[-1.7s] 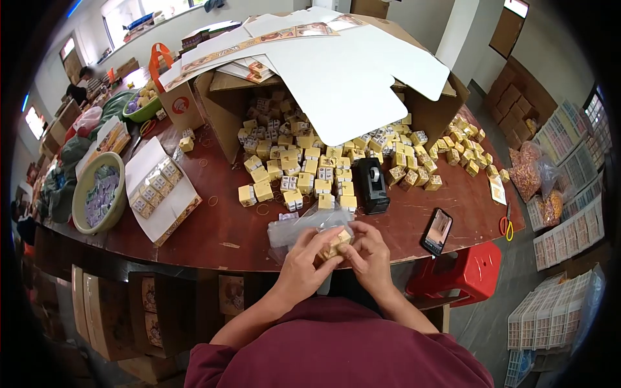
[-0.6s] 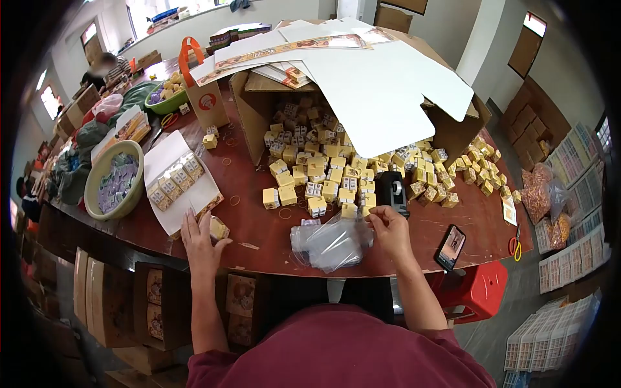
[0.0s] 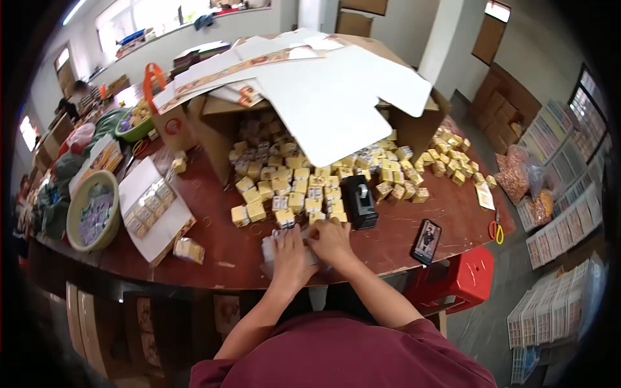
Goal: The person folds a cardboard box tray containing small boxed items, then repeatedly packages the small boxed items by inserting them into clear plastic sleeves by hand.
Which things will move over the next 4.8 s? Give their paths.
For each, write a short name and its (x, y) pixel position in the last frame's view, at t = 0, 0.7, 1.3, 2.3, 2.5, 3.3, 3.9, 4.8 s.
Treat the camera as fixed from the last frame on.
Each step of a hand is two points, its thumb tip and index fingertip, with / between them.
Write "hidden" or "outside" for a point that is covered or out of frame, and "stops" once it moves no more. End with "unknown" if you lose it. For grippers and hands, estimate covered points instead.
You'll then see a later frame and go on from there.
clear plastic sleeve: (305, 247) (274, 239) (331, 304) (310, 284) (306, 278) (300, 261) (314, 262) (313, 267)
small yellow printed box: hidden hidden (386, 196) (330, 251) (327, 255) (314, 256) (318, 261) (315, 267)
left hand: (321, 267)/(296, 227) (271, 234)/(277, 229) (328, 295)/(338, 275) (301, 288)/(319, 264) (291, 281)/(312, 260) (317, 272)/(299, 251) (331, 277)/(312, 243) (331, 281)/(314, 251)
right hand: (307, 240)/(313, 238) (388, 196)/(386, 192) (385, 208)/(397, 184) (331, 272)/(334, 233) (338, 272)/(337, 250) (330, 264)/(318, 238) (332, 258)/(324, 239) (332, 279)/(324, 265)

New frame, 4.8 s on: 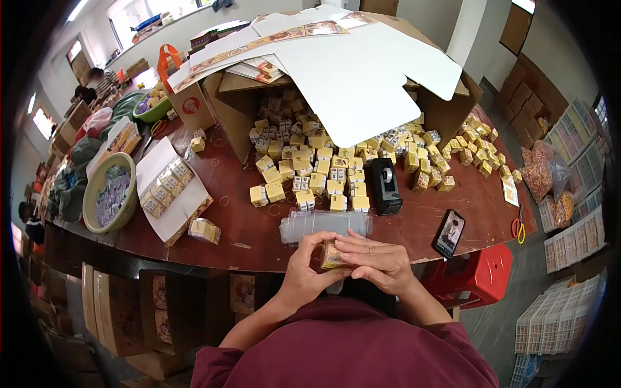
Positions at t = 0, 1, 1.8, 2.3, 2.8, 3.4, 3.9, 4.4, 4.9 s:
clear plastic sleeve: (331, 255) (334, 255) (312, 254) (317, 258) (323, 260) (333, 254) (333, 259) (328, 250) (301, 263)
small yellow printed box: (333, 255) (336, 256) (316, 254) (321, 258) (326, 259) (336, 254) (336, 260) (331, 251) (304, 264)
left hand: (348, 271)/(333, 238) (350, 266)/(333, 238) (317, 259)/(317, 246) (322, 264)/(322, 250) (327, 264)/(328, 251) (338, 259)/(336, 245) (346, 265)/(340, 243) (335, 264)/(329, 237) (312, 276)/(301, 233)
right hand: (349, 270)/(341, 255) (347, 253)/(342, 244) (406, 191)/(406, 192) (391, 195)/(393, 200) (393, 205)/(392, 202) (383, 234)/(382, 235) (347, 242)/(358, 234) (336, 280)/(355, 226) (369, 203)/(372, 198)

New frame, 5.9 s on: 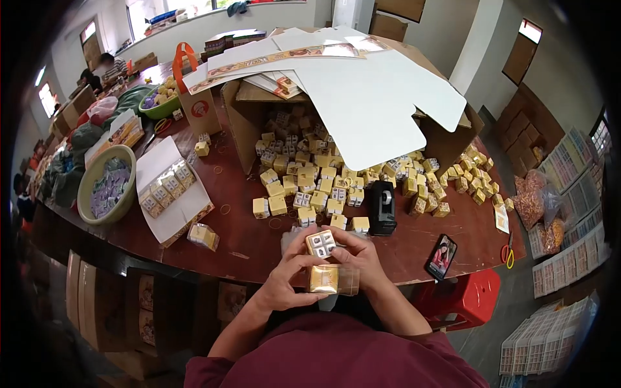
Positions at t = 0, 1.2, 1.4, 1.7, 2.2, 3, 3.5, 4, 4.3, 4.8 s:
small yellow printed box: (323, 279) (324, 282) (326, 284) (335, 294) (341, 296) (333, 295) (331, 291) (332, 292) (334, 294) (335, 299)
small yellow and white cube: (321, 243) (329, 269) (327, 267) (331, 276) (334, 276) (334, 277) (332, 274) (332, 275) (335, 276) (340, 279)
left hand: (323, 295)/(325, 263) (327, 289)/(316, 254) (325, 288)/(312, 252) (332, 298)/(320, 261) (338, 294)/(331, 259) (333, 292)/(334, 251) (333, 291)/(332, 250) (333, 289)/(332, 250) (334, 293)/(335, 253) (338, 296)/(340, 256)
right hand: (331, 250)/(325, 228) (336, 282)/(330, 253) (350, 278)/(349, 249) (342, 290)/(341, 271) (346, 284)/(342, 271) (347, 272)/(343, 259) (346, 271)/(339, 259) (351, 271)/(340, 259) (356, 272)/(344, 262) (359, 275)/(350, 265)

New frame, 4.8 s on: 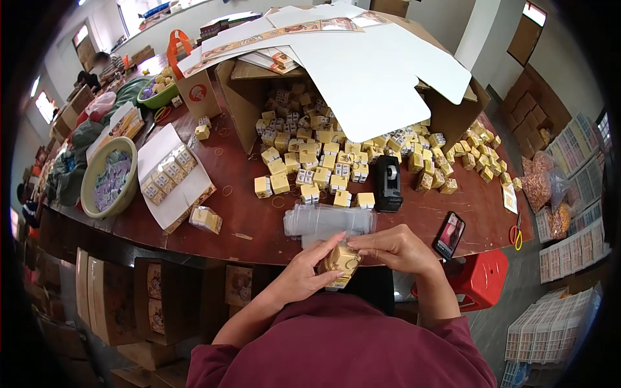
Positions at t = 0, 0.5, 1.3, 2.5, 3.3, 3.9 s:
left hand: (342, 276)/(343, 233) (340, 274)/(341, 229) (345, 273)/(338, 234) (347, 274)/(347, 247) (346, 273)/(340, 242) (344, 269)/(341, 240)

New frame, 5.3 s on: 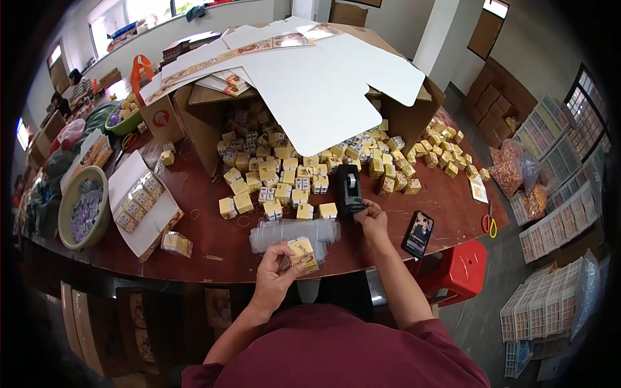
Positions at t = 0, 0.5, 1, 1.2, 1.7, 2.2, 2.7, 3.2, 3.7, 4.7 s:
clear plastic sleeve: (302, 255) (305, 248) (303, 252) (303, 257) (188, 244) (181, 243) (180, 232) (169, 242) stops
small yellow printed box: (307, 265) (303, 255) (303, 263) (304, 271) (191, 246) (187, 246) (182, 237) (175, 246) stops
small yellow and white cube: (300, 248) (306, 242) (303, 244) (303, 249) (180, 242) (179, 235) (178, 228) (163, 238) stops
clear plastic sleeve: hidden hidden hidden hidden hidden hidden hidden (316, 230) (311, 232) (321, 214)
left hand: (302, 266)/(292, 253) (307, 263)/(299, 249) (301, 264)/(296, 250) (304, 265)/(295, 245) (201, 249)/(189, 232) (209, 242)/(185, 231) (197, 230)/(173, 218) (304, 262)/(296, 220) (307, 264)/(300, 222) (307, 229)/(293, 202)
right hand: (354, 215)/(357, 218) (317, 254)/(314, 254) (306, 258)/(309, 266) (306, 258)/(317, 263) (397, 246)/(395, 243) (434, 244)/(437, 245) (436, 243)/(436, 229) (339, 235)/(338, 231) (323, 227)/(329, 223) (324, 216)/(317, 207)

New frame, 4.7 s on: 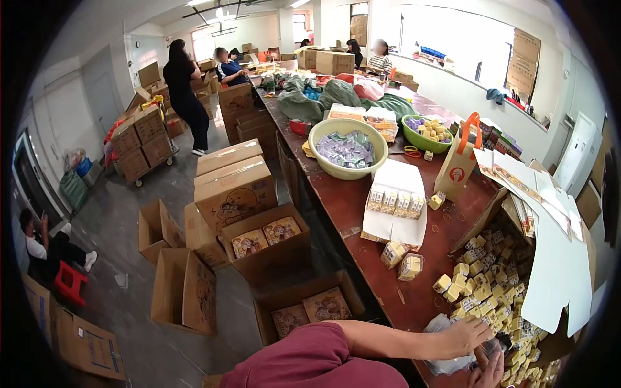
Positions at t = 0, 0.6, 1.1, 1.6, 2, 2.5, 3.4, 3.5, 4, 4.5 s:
clear plastic sleeve: (487, 351) (491, 354) (481, 344) outside outside (464, 382) (462, 372) (460, 372) (461, 373) (457, 364)
small yellow printed box: outside outside outside outside outside (506, 384) (493, 359) (493, 367) (489, 353) (498, 362)
left hand: (470, 350)/(487, 329) (491, 349)/(494, 352) (476, 355)/(495, 326) (442, 387)/(456, 374) (436, 385)/(452, 374) (459, 387)/(484, 370) (457, 371)/(482, 359) (451, 377)/(476, 367) (452, 375)/(476, 364) (454, 379)/(469, 360)
right hand: (490, 354)/(489, 345) (490, 359)/(489, 356) (457, 375)/(461, 371) outside outside outside/(514, 382) (486, 377)/(504, 370) (483, 379)/(507, 361) (476, 369)/(495, 357) (485, 371)/(512, 357)

